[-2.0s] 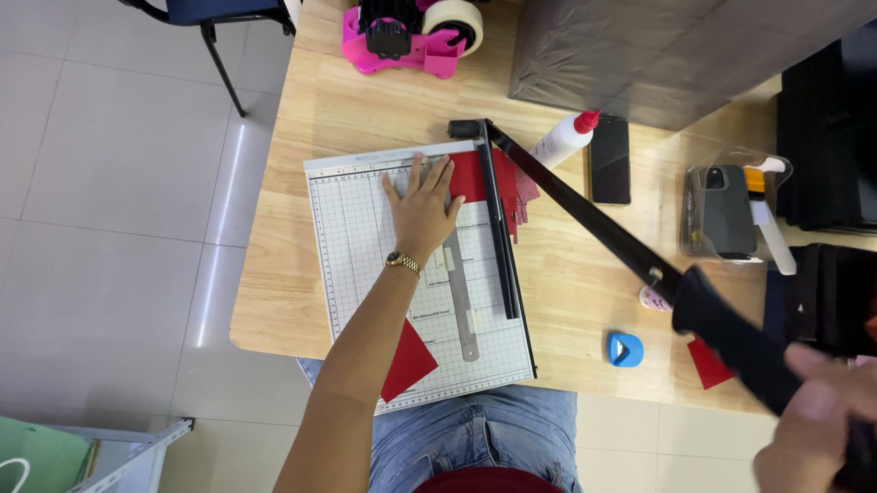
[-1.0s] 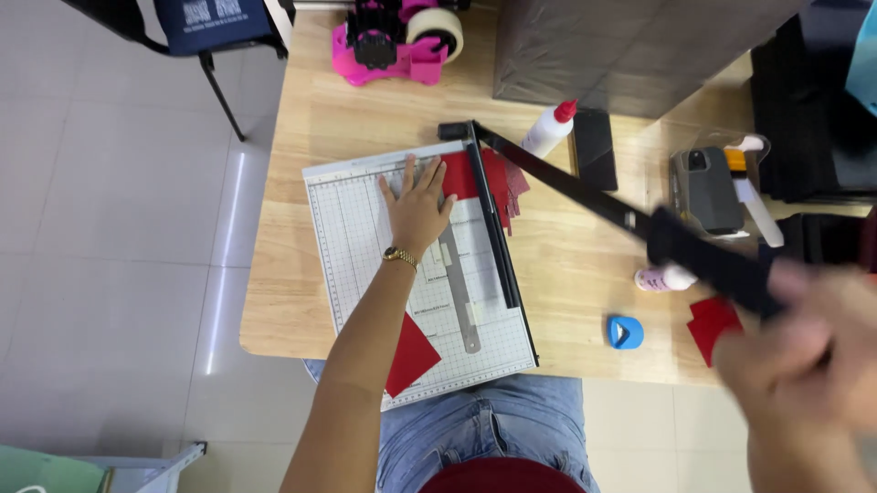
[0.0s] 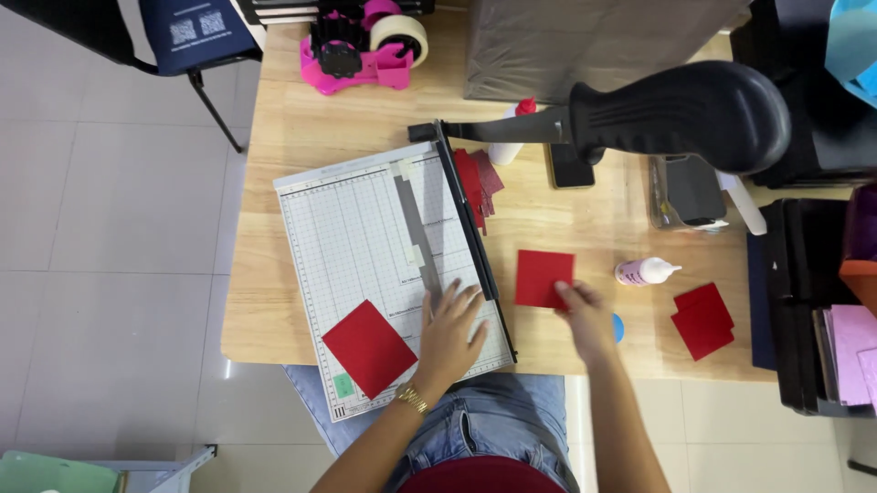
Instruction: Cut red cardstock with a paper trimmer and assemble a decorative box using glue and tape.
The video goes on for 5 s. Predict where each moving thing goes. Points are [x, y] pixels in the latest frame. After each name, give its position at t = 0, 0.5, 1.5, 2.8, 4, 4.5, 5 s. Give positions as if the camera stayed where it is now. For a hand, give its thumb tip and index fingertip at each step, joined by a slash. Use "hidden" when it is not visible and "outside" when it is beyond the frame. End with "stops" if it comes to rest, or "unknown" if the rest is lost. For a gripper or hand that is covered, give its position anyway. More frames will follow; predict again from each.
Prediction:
red cardstock square: [544, 279] [565, 350] [533, 358] [533, 366] [492, 367] [493, 365] [493, 356]
blue corner punch: [617, 327] [617, 327] [597, 319] [604, 359] [580, 360] [582, 358] [593, 333]
left hand: [488, 323]/[485, 298] [537, 350]/[508, 379] [499, 366]/[509, 358] [505, 374]/[499, 380] [501, 359]/[483, 303] [501, 352]/[482, 310] [496, 346]/[475, 304]
right hand: [558, 286]/[558, 289] [617, 340]/[616, 341] [604, 322]/[613, 320] [623, 370]/[615, 333] [594, 370]/[591, 332] [592, 372]/[591, 331] [606, 345]/[604, 314]

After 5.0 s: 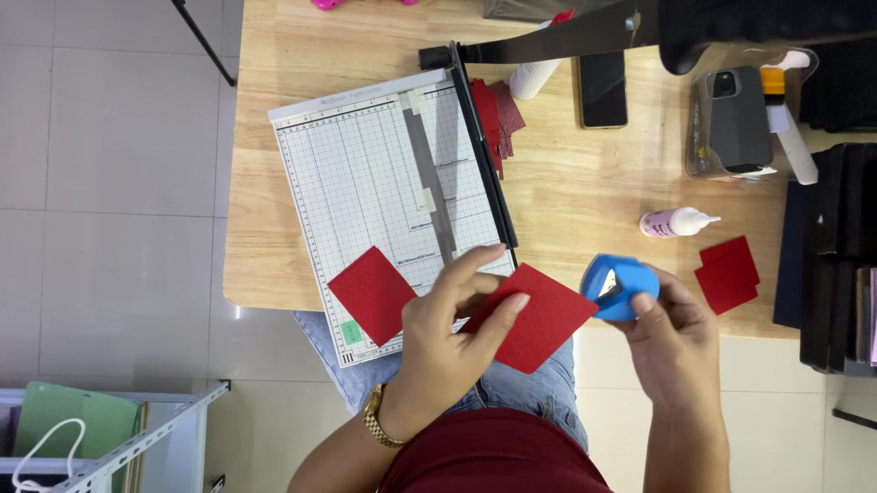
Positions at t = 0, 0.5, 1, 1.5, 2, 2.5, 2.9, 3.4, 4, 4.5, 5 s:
red cardstock square: [530, 318] [534, 305] [674, 301] [730, 284] [708, 274] [714, 281] stops
blue corner punch: [619, 286] [571, 276] stops
red cardstock rectangle: [371, 294] [371, 294] [371, 294] [371, 294] [371, 294] [378, 300] [386, 299] [398, 246] [416, 255] [428, 265] [503, 277]
red cardstock square: hidden hidden hidden hidden hidden hidden [415, 321] [508, 296] [534, 286] [554, 272] [528, 278]
left hand: [521, 300]/[500, 253] [510, 292]/[491, 244] [539, 308]/[541, 277] [446, 283]/[446, 258] [420, 273]/[420, 251] [384, 323]/[336, 283] [368, 309]/[356, 291] [369, 263]/[367, 251] [386, 270]/[380, 262] [398, 274]/[393, 265] [493, 289]/[518, 284]
right hand: [634, 300]/[633, 266] [580, 272]/[586, 256] [686, 307]/[689, 320] [723, 289]/[762, 277] [693, 295]/[732, 273] [655, 294]/[653, 288] [524, 299]/[519, 281] [533, 318]/[527, 301] [555, 311]/[552, 291] [576, 298]/[572, 281] [556, 304]/[548, 302]

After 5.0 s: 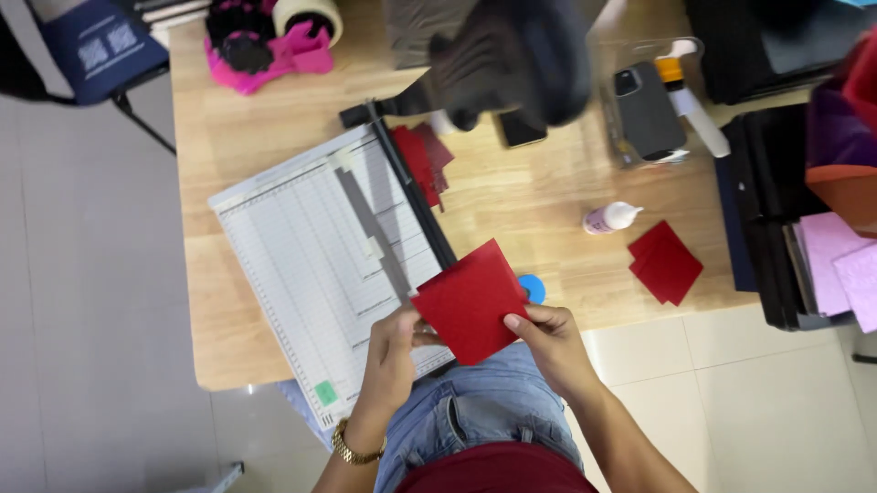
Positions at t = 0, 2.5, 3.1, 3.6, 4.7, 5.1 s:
red cardstock rectangle: [436, 310] [269, 278] [273, 282] [277, 272] [356, 281] [393, 288]
left hand: [421, 326]/[454, 312] [246, 290]/[238, 270] [254, 288]/[240, 271] [278, 289]/[234, 264] [332, 302]/[274, 255] [324, 335]/[291, 278]
right hand: [506, 321]/[499, 320] outside outside outside [489, 284]/[478, 267] [452, 315]/[444, 309]

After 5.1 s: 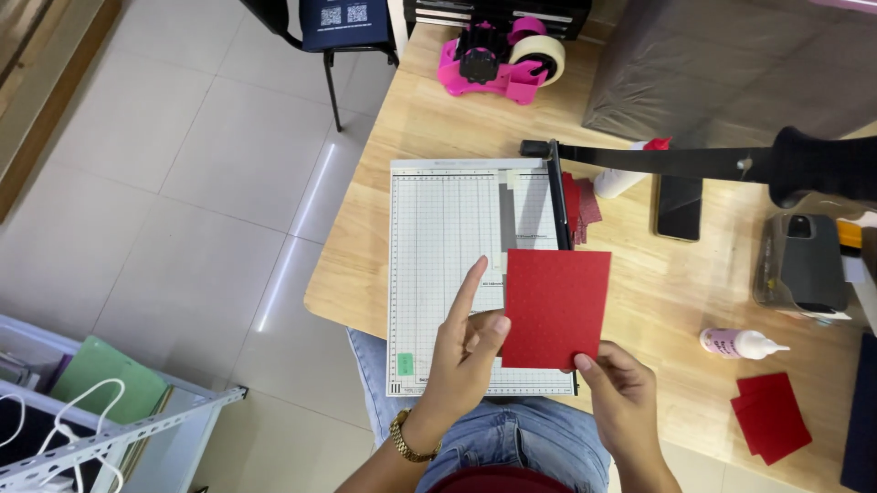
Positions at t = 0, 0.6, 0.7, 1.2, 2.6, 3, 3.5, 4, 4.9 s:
black paper trimmer blade arm: [751, 164] [751, 164] [751, 164] [751, 164] [751, 164] [751, 164] [751, 164] [751, 164] [726, 196]
red cardstock rectangle: [555, 310] [571, 307] [563, 307] [541, 379] [538, 201] stops
left hand: [505, 319]/[483, 259] [525, 328]/[502, 265] [526, 330]/[517, 284] [529, 342]/[549, 317] [515, 221]/[513, 196] [499, 216]/[509, 190] [513, 212]/[518, 189] stops
right hand: [579, 359]/[572, 351] [587, 356]/[580, 355] [587, 355]/[594, 333] [582, 364]/[574, 352] [565, 225]/[564, 223] stops

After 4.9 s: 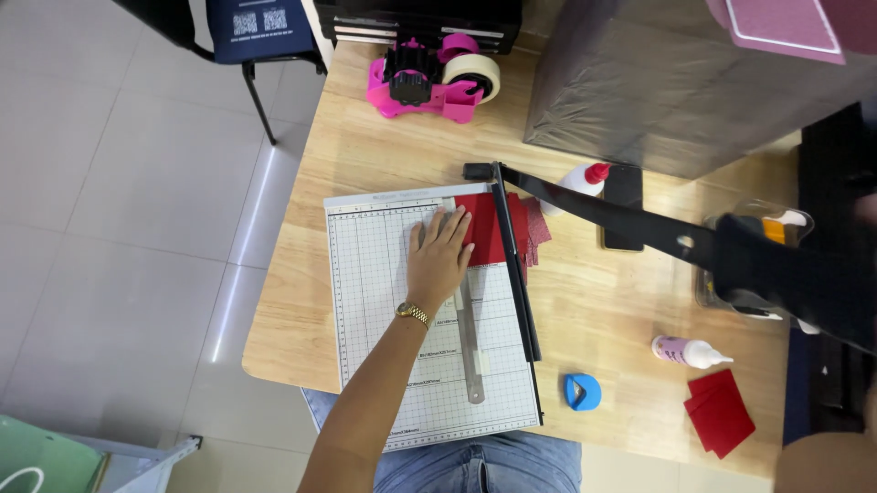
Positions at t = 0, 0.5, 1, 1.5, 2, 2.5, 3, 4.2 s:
black paper trimmer blade arm: [685, 320] [685, 441] [593, 411] [570, 398] [555, 388] [554, 390] [655, 480] outside
red cardstock rectangle: [489, 229] [489, 234] [488, 233] [487, 232] [484, 230] [485, 230] [483, 231] [503, 269]
left hand: [473, 244]/[469, 214] [471, 247]/[468, 217] [473, 247]/[470, 218] [476, 246]/[472, 217] [475, 245]/[472, 217] [475, 245]/[472, 217] [473, 247]/[470, 217] [495, 298]/[489, 268]

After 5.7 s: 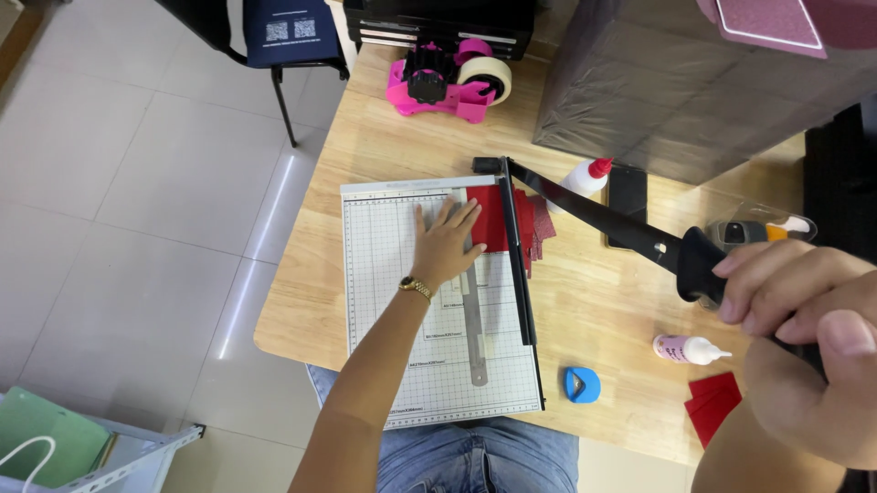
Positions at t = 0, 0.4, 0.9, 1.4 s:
black paper trimmer blade arm: [660, 248] [658, 248] [656, 242] [663, 226]
right hand: [829, 315]/[799, 338] [833, 325]/[792, 350] [808, 313]/[795, 344] [864, 296]/[807, 327]

